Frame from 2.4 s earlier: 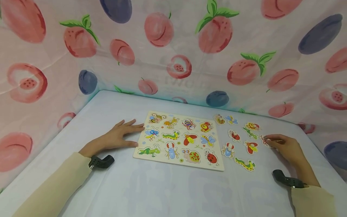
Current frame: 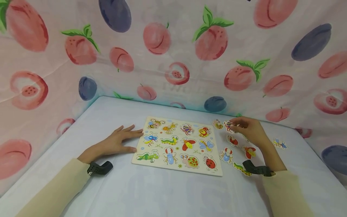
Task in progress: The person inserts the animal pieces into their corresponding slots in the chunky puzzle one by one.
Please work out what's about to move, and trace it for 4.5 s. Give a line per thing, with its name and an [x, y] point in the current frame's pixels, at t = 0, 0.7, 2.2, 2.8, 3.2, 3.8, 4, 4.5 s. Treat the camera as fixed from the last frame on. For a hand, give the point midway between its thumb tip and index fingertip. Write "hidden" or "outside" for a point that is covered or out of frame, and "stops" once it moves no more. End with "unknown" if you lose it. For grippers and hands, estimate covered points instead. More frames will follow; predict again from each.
red and white spider puzzle piece: [229, 127] [215, 121] [192, 123] [188, 128] stops
right hand: [230, 125] [217, 119] [193, 120] [189, 125] stops

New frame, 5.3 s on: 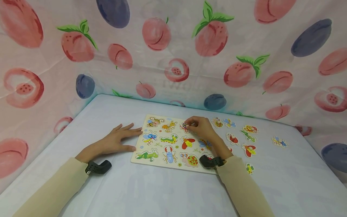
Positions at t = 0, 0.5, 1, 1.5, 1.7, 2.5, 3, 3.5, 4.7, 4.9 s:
right hand: [186, 125] [187, 126] [187, 128] [188, 124] [192, 120] [209, 117] [233, 114] [243, 117] [252, 126] [252, 127]

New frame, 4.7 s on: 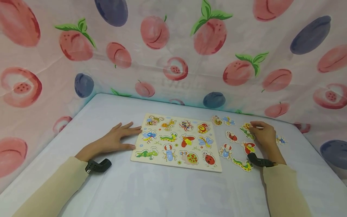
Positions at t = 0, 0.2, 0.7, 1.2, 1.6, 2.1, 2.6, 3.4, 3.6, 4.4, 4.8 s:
yellow and red bug puzzle piece: [249, 127] [249, 127] [249, 126] [249, 126] [249, 125] [247, 123] [243, 121] [233, 118] [230, 118] [220, 120] [217, 121]
right hand: [251, 124] [251, 125] [251, 124] [252, 123] [252, 123] [249, 121] [245, 117] [235, 115] [232, 115] [222, 117] [218, 118]

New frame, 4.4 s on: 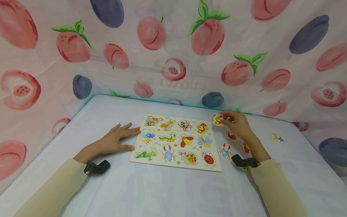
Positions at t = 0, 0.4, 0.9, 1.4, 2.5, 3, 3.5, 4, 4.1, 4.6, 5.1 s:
yellow and red bug puzzle piece: [219, 121] [215, 121] [209, 124] [203, 126] stops
right hand: [221, 117] [216, 118] [210, 120] [204, 122] [202, 125] stops

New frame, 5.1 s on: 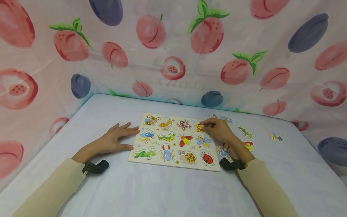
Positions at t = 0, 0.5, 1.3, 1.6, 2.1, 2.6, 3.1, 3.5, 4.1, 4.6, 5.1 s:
blue fly puzzle piece: [277, 137] [277, 137] [277, 137] [277, 137] [277, 137] [277, 137] [274, 137] [273, 136] [258, 124] [226, 117] [192, 119]
right hand: [202, 126] [210, 120] [233, 112] [245, 115] [265, 122] [275, 131] [277, 135] [277, 134] [259, 122] [227, 118] [193, 120]

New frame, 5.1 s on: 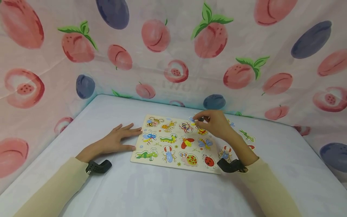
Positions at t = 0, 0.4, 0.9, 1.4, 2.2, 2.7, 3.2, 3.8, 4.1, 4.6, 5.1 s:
blue fly puzzle piece: [194, 122] [166, 129] [148, 136] stops
right hand: [196, 122] [168, 129] [152, 135] [148, 137] [147, 137] [151, 134] [186, 121] [232, 125] [239, 133] [240, 148] [242, 166]

